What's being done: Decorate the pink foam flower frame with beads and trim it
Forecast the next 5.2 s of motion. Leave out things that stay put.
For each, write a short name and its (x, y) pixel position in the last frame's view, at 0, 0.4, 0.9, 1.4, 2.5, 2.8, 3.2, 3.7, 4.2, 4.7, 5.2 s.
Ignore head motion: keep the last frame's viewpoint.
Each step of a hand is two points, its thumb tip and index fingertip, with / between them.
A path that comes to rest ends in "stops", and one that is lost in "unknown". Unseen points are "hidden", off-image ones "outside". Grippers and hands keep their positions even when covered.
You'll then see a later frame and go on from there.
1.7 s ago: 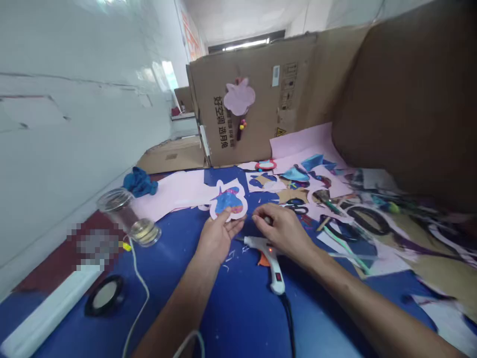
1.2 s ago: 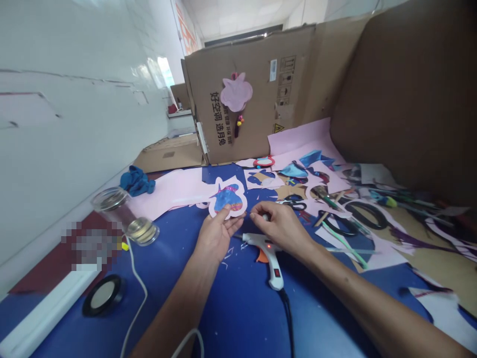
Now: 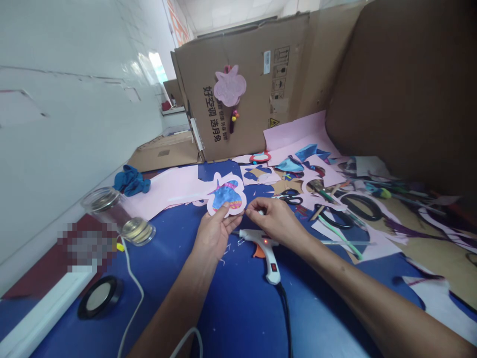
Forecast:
pink foam flower frame with blue center: (227, 196) (227, 196) (228, 197) (228, 197) (221, 209) (221, 214) (221, 209) (219, 209) (217, 219) (219, 212) (221, 212)
left hand: (229, 202)/(232, 200) (230, 202)/(232, 200) (232, 202)/(232, 200) (233, 202)/(234, 200) (209, 203)/(208, 202) (207, 207)/(203, 202) (224, 221)/(236, 215) (231, 221)/(237, 217) (201, 206)/(203, 205) (228, 214)/(228, 216) (228, 214)/(228, 216)
right hand: (249, 210)/(249, 217) (249, 211)/(249, 218) (247, 209)/(248, 217) (246, 209)/(249, 215) (237, 210)/(242, 213) (235, 215)/(239, 217) (235, 216)/(240, 218) (237, 215)/(241, 219) (240, 216)/(241, 218) (244, 216)/(242, 210) (246, 216)/(244, 211)

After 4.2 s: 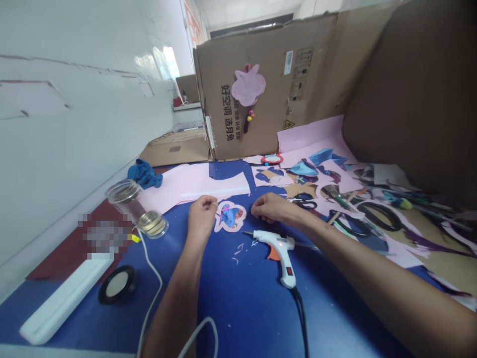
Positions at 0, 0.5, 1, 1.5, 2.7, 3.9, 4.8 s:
left hand: (215, 202)/(217, 201) (241, 212)/(241, 214) (241, 212)/(241, 214) (239, 211)/(242, 216) (235, 206)/(239, 207) (211, 205)/(213, 201) (216, 210)/(223, 200)
right hand: (253, 215)/(255, 217) (257, 215)/(256, 209) (260, 215)/(258, 210) (259, 214)/(256, 209) (256, 216)/(255, 212) (261, 209)/(264, 208) (263, 205)/(265, 205)

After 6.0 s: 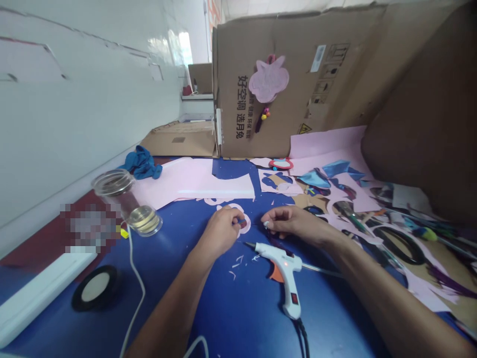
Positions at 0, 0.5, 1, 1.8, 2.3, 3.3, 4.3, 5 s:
left hand: (234, 227)/(246, 225) (243, 226)/(245, 228) (244, 224)/(243, 227) (242, 223)/(243, 227) stops

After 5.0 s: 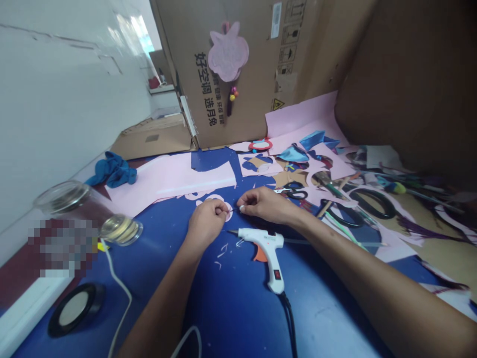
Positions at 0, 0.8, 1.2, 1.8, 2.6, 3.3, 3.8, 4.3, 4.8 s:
white hot glue gun: (268, 247) (268, 247) (268, 247) (268, 247) (268, 247) (265, 250) (282, 268) (299, 234) (264, 204)
dark tassel with white bead: (243, 209) (243, 211) (246, 218) (241, 213) (243, 214) (245, 221) (245, 221) (245, 221) hidden
right hand: (243, 210)/(239, 211) (244, 210)/(239, 205) (274, 242)/(270, 232) (244, 216)/(235, 208) (247, 215)/(238, 210) (275, 268)/(271, 253) (291, 285)/(284, 271) (289, 236)/(294, 264) (254, 209)/(277, 226)

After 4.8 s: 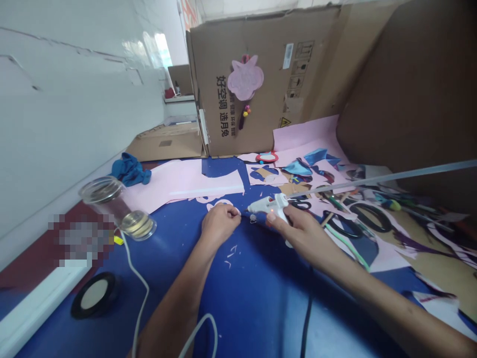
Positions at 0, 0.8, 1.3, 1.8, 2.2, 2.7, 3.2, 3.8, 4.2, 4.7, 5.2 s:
white hot glue gun: (274, 209) (269, 208) (266, 208) (265, 207) (264, 207) (264, 207) (264, 207) (264, 208) (266, 207) (278, 206) (279, 205)
right hand: (266, 212)/(286, 229) (262, 210)/(268, 226) (260, 211)/(268, 227) (259, 211)/(271, 227) (259, 211)/(273, 226) (258, 211)/(274, 225) (259, 212)/(273, 225) (259, 212)/(273, 226) (260, 212)/(272, 228) (270, 208)/(275, 225) (272, 206)/(278, 224)

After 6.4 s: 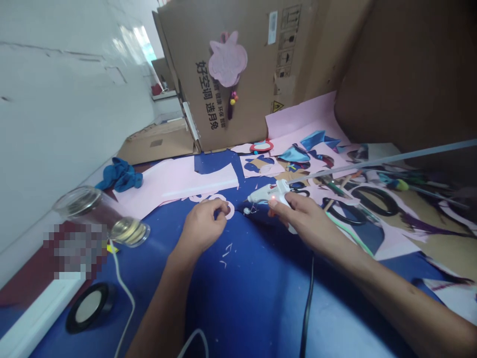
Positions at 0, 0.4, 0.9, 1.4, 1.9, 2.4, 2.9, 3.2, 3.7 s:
left hand: (219, 216)/(227, 218) (218, 223)/(226, 232) (217, 221)/(226, 229) (218, 219)/(227, 225) (217, 217)/(228, 221) (219, 209)/(229, 199) (219, 203)/(216, 194) (222, 205)/(218, 194) (222, 206)/(218, 203)

